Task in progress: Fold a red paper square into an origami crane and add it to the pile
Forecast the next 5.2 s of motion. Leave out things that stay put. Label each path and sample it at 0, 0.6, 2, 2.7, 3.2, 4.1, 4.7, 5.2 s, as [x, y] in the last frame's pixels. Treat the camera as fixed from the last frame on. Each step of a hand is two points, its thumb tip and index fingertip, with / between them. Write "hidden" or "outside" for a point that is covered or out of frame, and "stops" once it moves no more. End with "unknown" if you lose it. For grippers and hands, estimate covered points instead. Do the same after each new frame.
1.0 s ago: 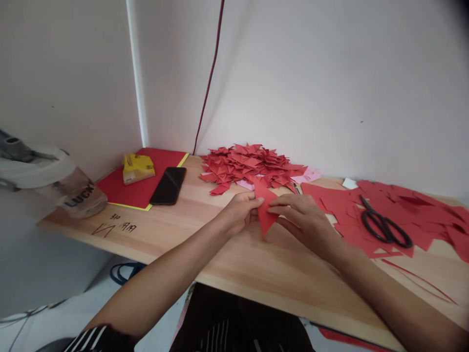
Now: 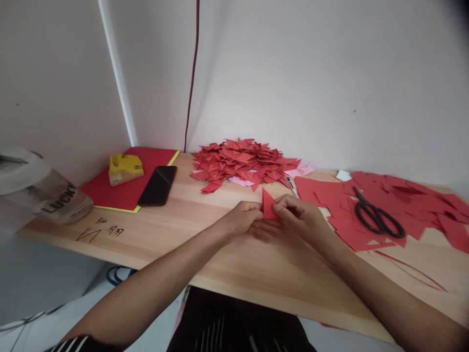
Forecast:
red folded paper: [268, 205] [271, 205] [277, 214] [268, 202] [265, 199] stops
left hand: [270, 219]/[278, 218] [283, 220]/[280, 223] [285, 224]/[271, 233] [274, 210]/[272, 216] [266, 206]/[265, 211] [260, 204]/[265, 207] [267, 210]/[270, 213] [269, 208]/[264, 209]
right hand: [276, 206]/[283, 218] [276, 207]/[287, 219] [277, 203]/[282, 211] [278, 202]/[283, 215] [273, 205]/[280, 213] [273, 206]/[279, 205] [269, 207]/[280, 222] [267, 209]/[280, 221]

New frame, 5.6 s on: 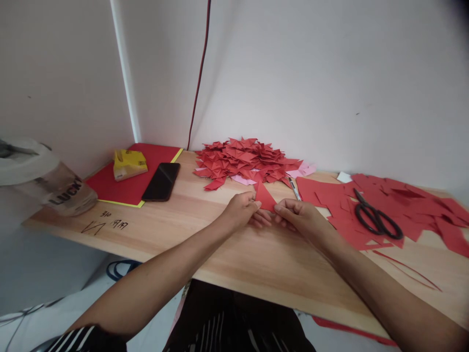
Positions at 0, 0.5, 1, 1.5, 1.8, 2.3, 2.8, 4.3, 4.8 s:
red folded paper: [265, 198] [264, 199] [265, 198] [267, 197] [274, 201] [275, 202] [272, 199] [269, 198] [275, 211]
left hand: [267, 203]/[261, 205] [262, 204]/[261, 208] [263, 201]/[258, 207] [263, 202]/[261, 212] [269, 209]/[266, 219] [270, 210]/[265, 220] [266, 205]/[261, 216] [264, 201]/[259, 212] [267, 208]/[261, 219]

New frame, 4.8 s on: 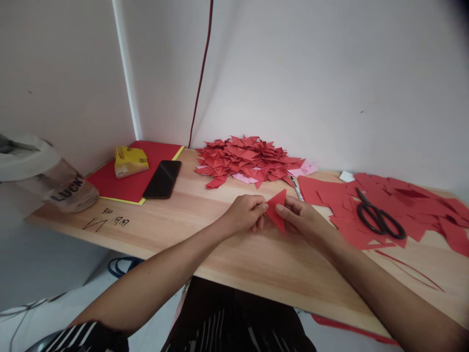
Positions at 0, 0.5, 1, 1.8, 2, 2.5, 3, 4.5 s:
red folded paper: [277, 209] [280, 215] [282, 221] [281, 223] [274, 222] [267, 218] [265, 215] [263, 212]
left hand: [269, 206]/[263, 217] [273, 213]/[266, 224] [274, 214]/[264, 225] [274, 214]/[265, 224] [270, 208]/[265, 218] [266, 205]/[261, 214] [265, 201]/[260, 210] [263, 199]/[258, 208]
right hand: [272, 207]/[275, 213] [273, 209]/[276, 214] [274, 206]/[278, 213] [275, 205]/[281, 214] [276, 204]/[282, 214] [275, 206]/[282, 219] [271, 210]/[283, 227] [272, 209]/[286, 228]

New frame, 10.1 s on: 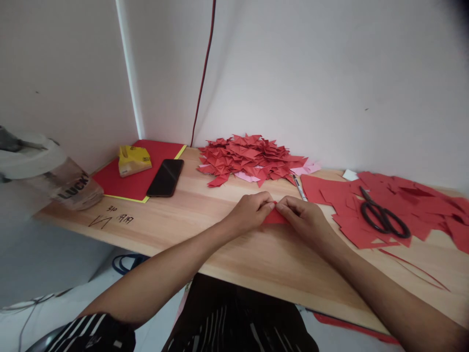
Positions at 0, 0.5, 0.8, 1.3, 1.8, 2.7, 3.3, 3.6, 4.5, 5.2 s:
red folded paper: [275, 217] [278, 220] [283, 211] [284, 209] [286, 206] [282, 210] [279, 218] [277, 217] [269, 207] [268, 204]
left hand: [272, 205]/[270, 212] [275, 209]/[266, 216] [274, 206]/[267, 215] [278, 205]/[258, 214] [272, 203]/[266, 214] [276, 201]/[261, 211] [276, 210]/[270, 216] [275, 206]/[270, 214] [266, 194]/[255, 203] [265, 193]/[253, 202]
right hand: [278, 205]/[285, 218] [280, 204]/[282, 216] [287, 198]/[292, 211] [289, 196]/[297, 212] [292, 193]/[297, 209] [287, 197]/[295, 213] [278, 203]/[286, 219] [278, 203]/[284, 220] [277, 205]/[291, 224] [277, 205]/[291, 224]

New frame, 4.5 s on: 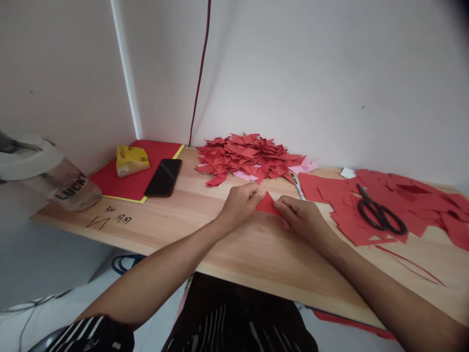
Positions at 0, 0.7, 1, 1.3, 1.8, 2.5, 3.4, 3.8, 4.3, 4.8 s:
red folded paper: [267, 205] [265, 203] [262, 196] [266, 201] [270, 214] [271, 216] [276, 206] [278, 204] stops
left hand: [264, 193]/[253, 202] [263, 191]/[251, 200] [256, 186]/[246, 197] [260, 190]/[248, 199] [270, 202]/[265, 211] [270, 202]/[264, 212] [272, 200]/[258, 210] [269, 201]/[262, 209] [271, 200]/[256, 210] [272, 198]/[253, 209]
right hand: [275, 204]/[288, 222] [275, 203]/[288, 222] [278, 201]/[292, 220] [288, 194]/[294, 213] [273, 205]/[277, 214] [273, 205]/[283, 219] [281, 198]/[285, 211] [283, 196]/[287, 210] [284, 195]/[293, 211] [285, 195]/[302, 212]

